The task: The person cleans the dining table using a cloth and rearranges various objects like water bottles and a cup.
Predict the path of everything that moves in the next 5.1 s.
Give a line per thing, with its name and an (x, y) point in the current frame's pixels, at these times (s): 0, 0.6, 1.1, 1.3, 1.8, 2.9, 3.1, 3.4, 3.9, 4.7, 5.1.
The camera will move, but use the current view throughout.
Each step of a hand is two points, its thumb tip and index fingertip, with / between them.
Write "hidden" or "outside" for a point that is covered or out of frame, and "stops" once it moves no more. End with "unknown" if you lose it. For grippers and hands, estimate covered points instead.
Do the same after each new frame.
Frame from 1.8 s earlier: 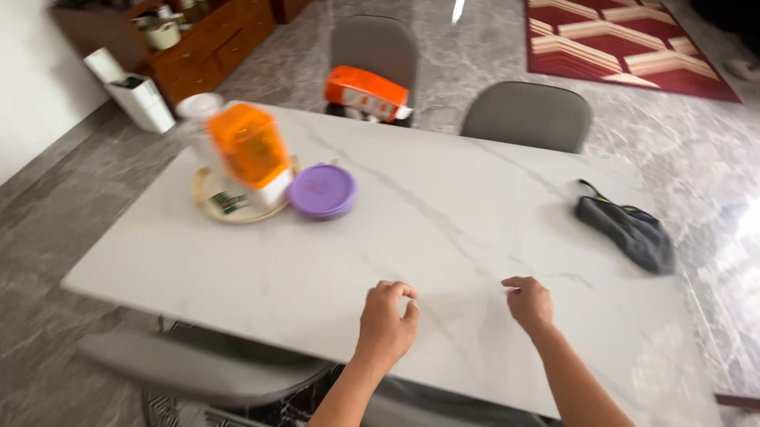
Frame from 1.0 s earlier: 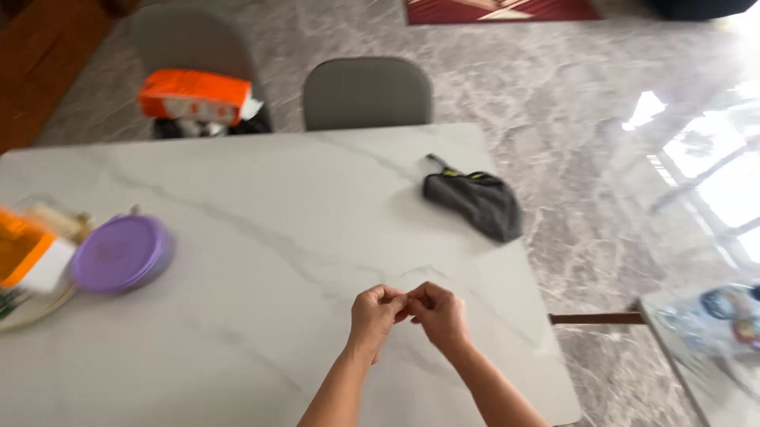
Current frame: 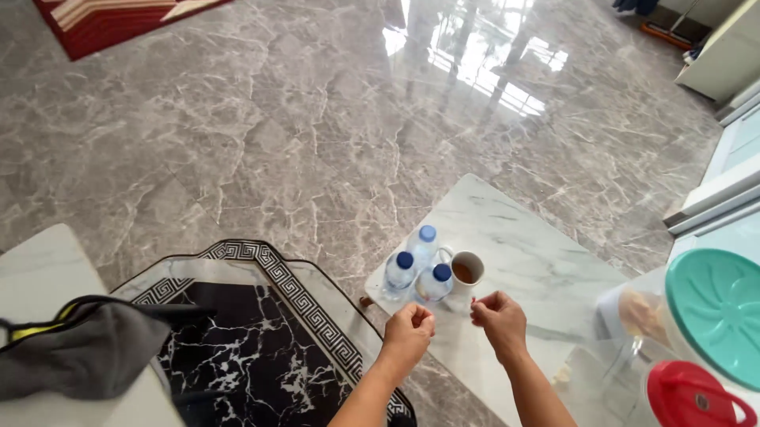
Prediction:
dark grey cleaning cloth: (81, 352) (81, 352) outside outside outside outside outside outside outside outside outside
left hand: (434, 320)/(433, 323) (271, 303)/(278, 299) outside outside outside outside outside outside outside outside outside
right hand: (474, 303)/(476, 306) (302, 265)/(291, 257) outside outside outside outside outside outside outside outside outside

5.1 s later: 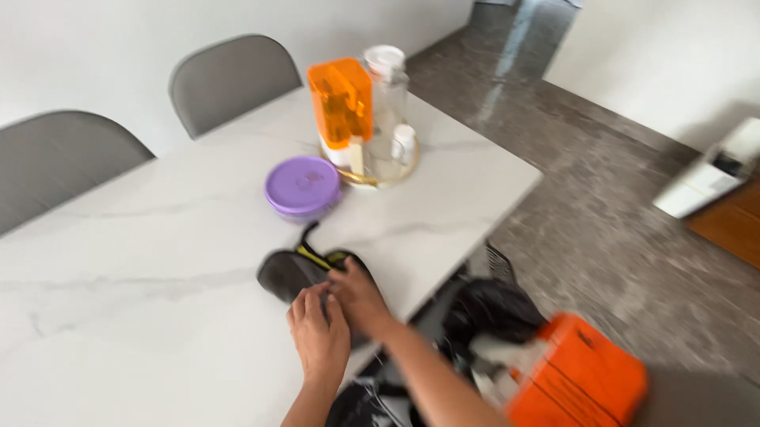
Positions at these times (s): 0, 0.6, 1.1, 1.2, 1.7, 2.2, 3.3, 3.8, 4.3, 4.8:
dark grey cleaning cloth: (318, 282) (337, 272) stops
orange tissue pack: (576, 380) (576, 380) (576, 380) (576, 380) (576, 380) (576, 380) (468, 296) (505, 263) (518, 133) (437, 172)
grey dining chair: (695, 401) outside outside (648, 415) (634, 404) (543, 319) (553, 311) (538, 315) (506, 308) (510, 313)
left hand: (334, 299)/(328, 289) (492, 392)/(483, 378) (517, 404)/(479, 395) (519, 423)/(476, 416) outside (451, 373)/(452, 380) (463, 354)/(455, 370) (458, 360)/(443, 373) (429, 355)/(419, 362) (420, 334)/(407, 348)
right hand: (339, 291)/(334, 272) (623, 345)/(608, 327) (612, 349)/(615, 333) (605, 342)/(605, 314) (613, 338)/(622, 323) (539, 271)/(548, 262) (497, 272)/(482, 257) (536, 228)/(523, 219) (566, 77)/(558, 67) (500, 145)/(505, 136)

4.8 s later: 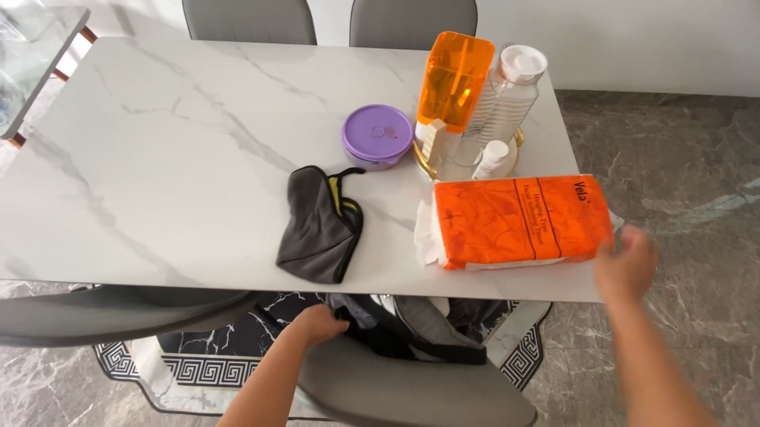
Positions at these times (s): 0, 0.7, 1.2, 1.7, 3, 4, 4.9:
dark grey cleaning cloth: (319, 225) (319, 225) (319, 225) (328, 224) (30, 178) outside outside
orange tissue pack: (520, 221) (538, 215) (538, 215) (538, 215) hidden hidden hidden
grey dining chair: (416, 389) (430, 357) (423, 337) (291, 321) hidden hidden hidden
left hand: (346, 324)/(330, 324) (353, 326)/(344, 330) (331, 306)/(331, 314) (175, 288)/(185, 290) outside outside outside
right hand: (600, 244)/(618, 240) (502, 341)/(504, 350) (502, 324)/(506, 331) (296, 242)/(315, 205) (60, 181)/(53, 160) outside outside/(11, 65)

